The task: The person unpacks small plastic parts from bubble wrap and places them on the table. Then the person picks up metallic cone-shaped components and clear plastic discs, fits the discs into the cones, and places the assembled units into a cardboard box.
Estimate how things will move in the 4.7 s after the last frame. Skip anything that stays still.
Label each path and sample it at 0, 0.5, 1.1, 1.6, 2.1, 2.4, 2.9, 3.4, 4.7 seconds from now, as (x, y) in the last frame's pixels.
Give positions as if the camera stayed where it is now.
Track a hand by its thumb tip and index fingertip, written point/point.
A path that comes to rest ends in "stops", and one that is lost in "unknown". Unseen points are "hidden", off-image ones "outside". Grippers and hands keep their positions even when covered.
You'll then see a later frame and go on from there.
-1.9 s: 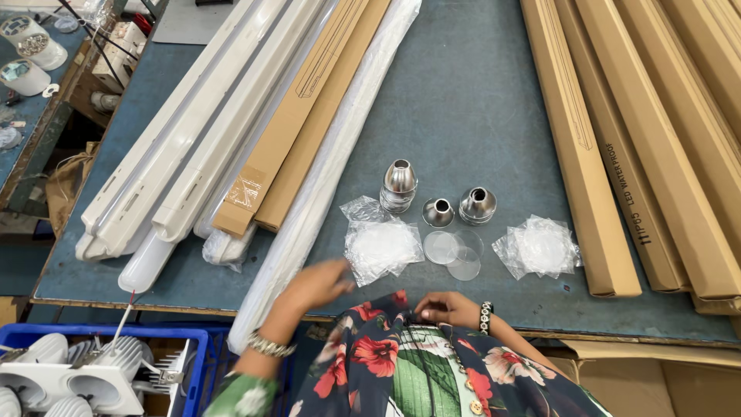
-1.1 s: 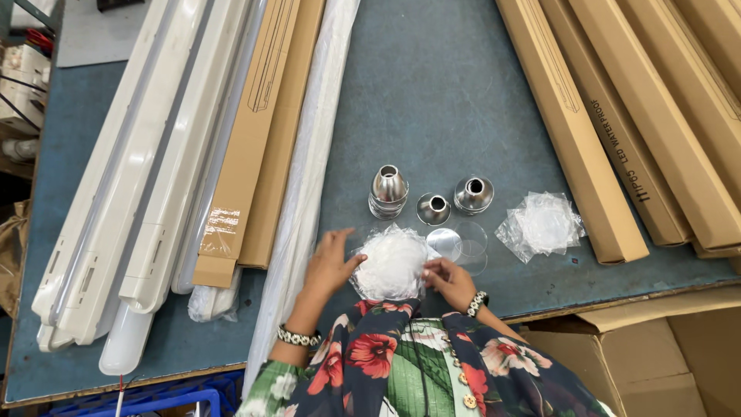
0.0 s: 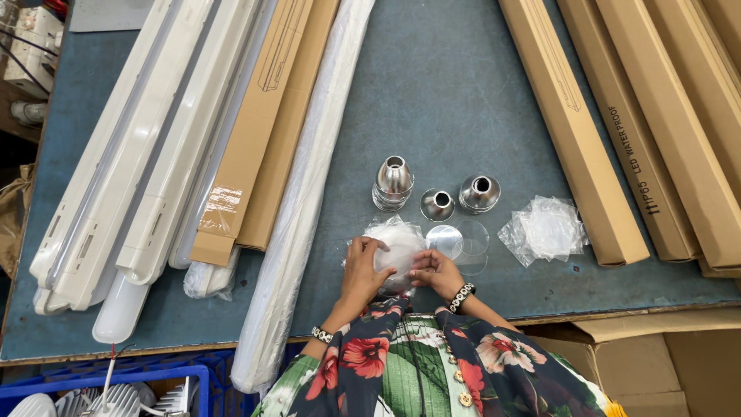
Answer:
bunch of clear plastic bags: (396, 249) (408, 238) (456, 241) (461, 271) (459, 254) (469, 244) (485, 232) (489, 293) (497, 269)
left hand: (393, 271)/(382, 249) (400, 240)/(390, 231) (382, 232)/(383, 232) (415, 256)/(427, 252) (425, 253)/(427, 255) (418, 253)/(418, 250) (393, 255)/(395, 252) (406, 247)/(388, 210) (391, 228)/(391, 230)
right hand: (415, 272)/(415, 258) (436, 263)/(429, 249) (472, 248)/(467, 247) (464, 260)/(467, 249) (468, 261)/(470, 248) (494, 246)/(499, 246) (497, 235)/(499, 234) (482, 260)/(483, 245) (494, 242)/(495, 242)

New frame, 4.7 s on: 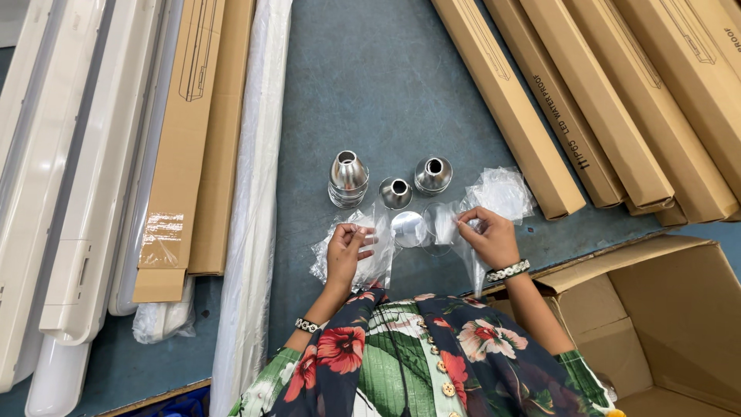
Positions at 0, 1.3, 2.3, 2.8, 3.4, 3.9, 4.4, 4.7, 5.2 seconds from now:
bunch of clear plastic bags: (469, 249) (457, 257) (513, 249) (520, 252) (425, 261) (413, 258) (429, 267) (441, 265) (488, 253)
small clear plastic bag: hidden hidden hidden hidden (334, 240) (337, 244) (377, 244) (386, 244) (457, 228)
left hand: (361, 229)/(360, 230) (363, 240)/(366, 235) (344, 242)/(338, 233) (367, 261)/(328, 223) (319, 245)/(302, 225) (316, 251)/(310, 237) (359, 245)/(358, 232) (363, 242)/(362, 231) (331, 239)/(329, 230)
right hand: (462, 224)/(462, 225) (460, 228)/(463, 228) (537, 220)/(529, 225) (528, 229)/(541, 217) (408, 263)/(406, 255) (395, 262)/(394, 254) (410, 249)/(399, 239) (419, 245)/(417, 243) (472, 222)/(471, 223)

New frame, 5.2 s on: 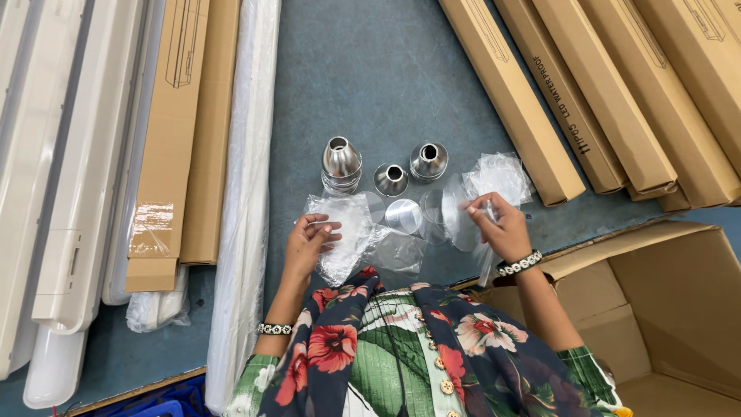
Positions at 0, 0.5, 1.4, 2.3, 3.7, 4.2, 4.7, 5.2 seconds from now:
bunch of clear plastic bags: (486, 241) (502, 235) (496, 240) (479, 246) (469, 255) (474, 254) (454, 229) (461, 243)
small clear plastic bag: (455, 215) (461, 210) (459, 202) (444, 202) hidden hidden hidden hidden
small clear plastic bag: hidden hidden (350, 228) (399, 229) (418, 212) (419, 204) (415, 211) (422, 224)
left hand: (328, 227)/(325, 218) (329, 226)/(328, 218) (338, 229)/(342, 218) (394, 225)/(389, 227) (420, 217)/(401, 216) (414, 214)/(396, 210) (399, 225)/(403, 209) (413, 231)/(407, 190)
right hand: (470, 209)/(469, 211) (490, 201)/(491, 204) (497, 196)/(494, 197) (483, 208)/(479, 209) (469, 225)/(464, 221) (474, 212)/(461, 211) (455, 198)/(458, 189) (440, 218)/(441, 216)

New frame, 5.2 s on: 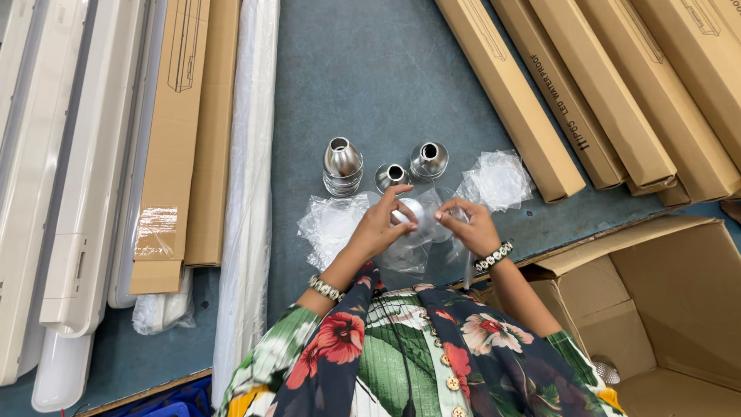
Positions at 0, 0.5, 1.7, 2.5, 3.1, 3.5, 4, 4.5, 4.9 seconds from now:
bunch of clear plastic bags: (461, 241) (511, 224) (377, 264) (293, 367) (61, 410) outside outside outside outside
left hand: (413, 230)/(406, 189) (396, 262)/(394, 222) (353, 260)/(371, 250) (298, 349)/(284, 344) outside outside outside outside outside
right hand: (439, 217)/(441, 215) (512, 201)/(517, 202) (367, 259)/(372, 255) (290, 340)/(269, 345) (77, 332)/(43, 392) outside (146, 361)/(119, 315) (134, 328)/(118, 296) (96, 313)/(90, 281)

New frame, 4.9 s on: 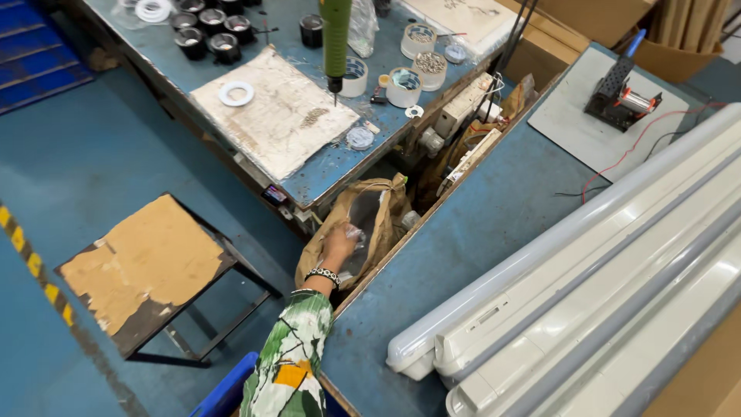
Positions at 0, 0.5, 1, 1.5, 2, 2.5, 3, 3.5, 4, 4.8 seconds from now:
left hand: (360, 232)/(357, 229) (358, 198)/(360, 196) (333, 257)/(331, 245) outside outside outside outside outside outside outside
right hand: (449, 405)/(465, 377) (437, 386)/(449, 356) outside outside outside outside outside outside outside outside

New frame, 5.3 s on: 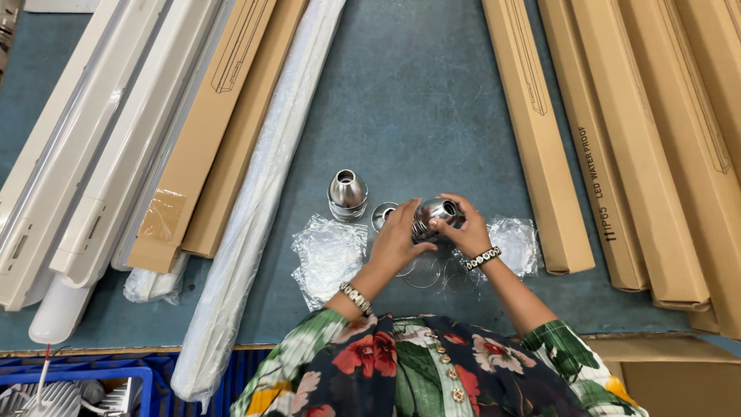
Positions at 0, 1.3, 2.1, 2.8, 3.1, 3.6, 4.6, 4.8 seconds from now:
shiny metal cone: (440, 215) (500, 258) (449, 263) (448, 276) (447, 276) (444, 277) (444, 292) (445, 297)
short stack of metal cones: (425, 224) (413, 202) stops
clear plastic disc: hidden (429, 268) (397, 267) (431, 283) (431, 284) (429, 282) (446, 312) (447, 317)
left hand: (435, 249)/(418, 199) (434, 288)/(440, 248) (407, 290)/(409, 249) (442, 322)/(439, 254) (440, 325)/(437, 257) (439, 328)/(439, 261) (436, 320)/(434, 271) (441, 323)/(438, 274)
right hand: (432, 223)/(443, 196) (533, 255)/(500, 242) (481, 247)/(440, 248) (457, 305)/(460, 254) (453, 306)/(457, 256) (455, 306)/(458, 258) (449, 321)/(453, 296) (452, 326)/(458, 303)

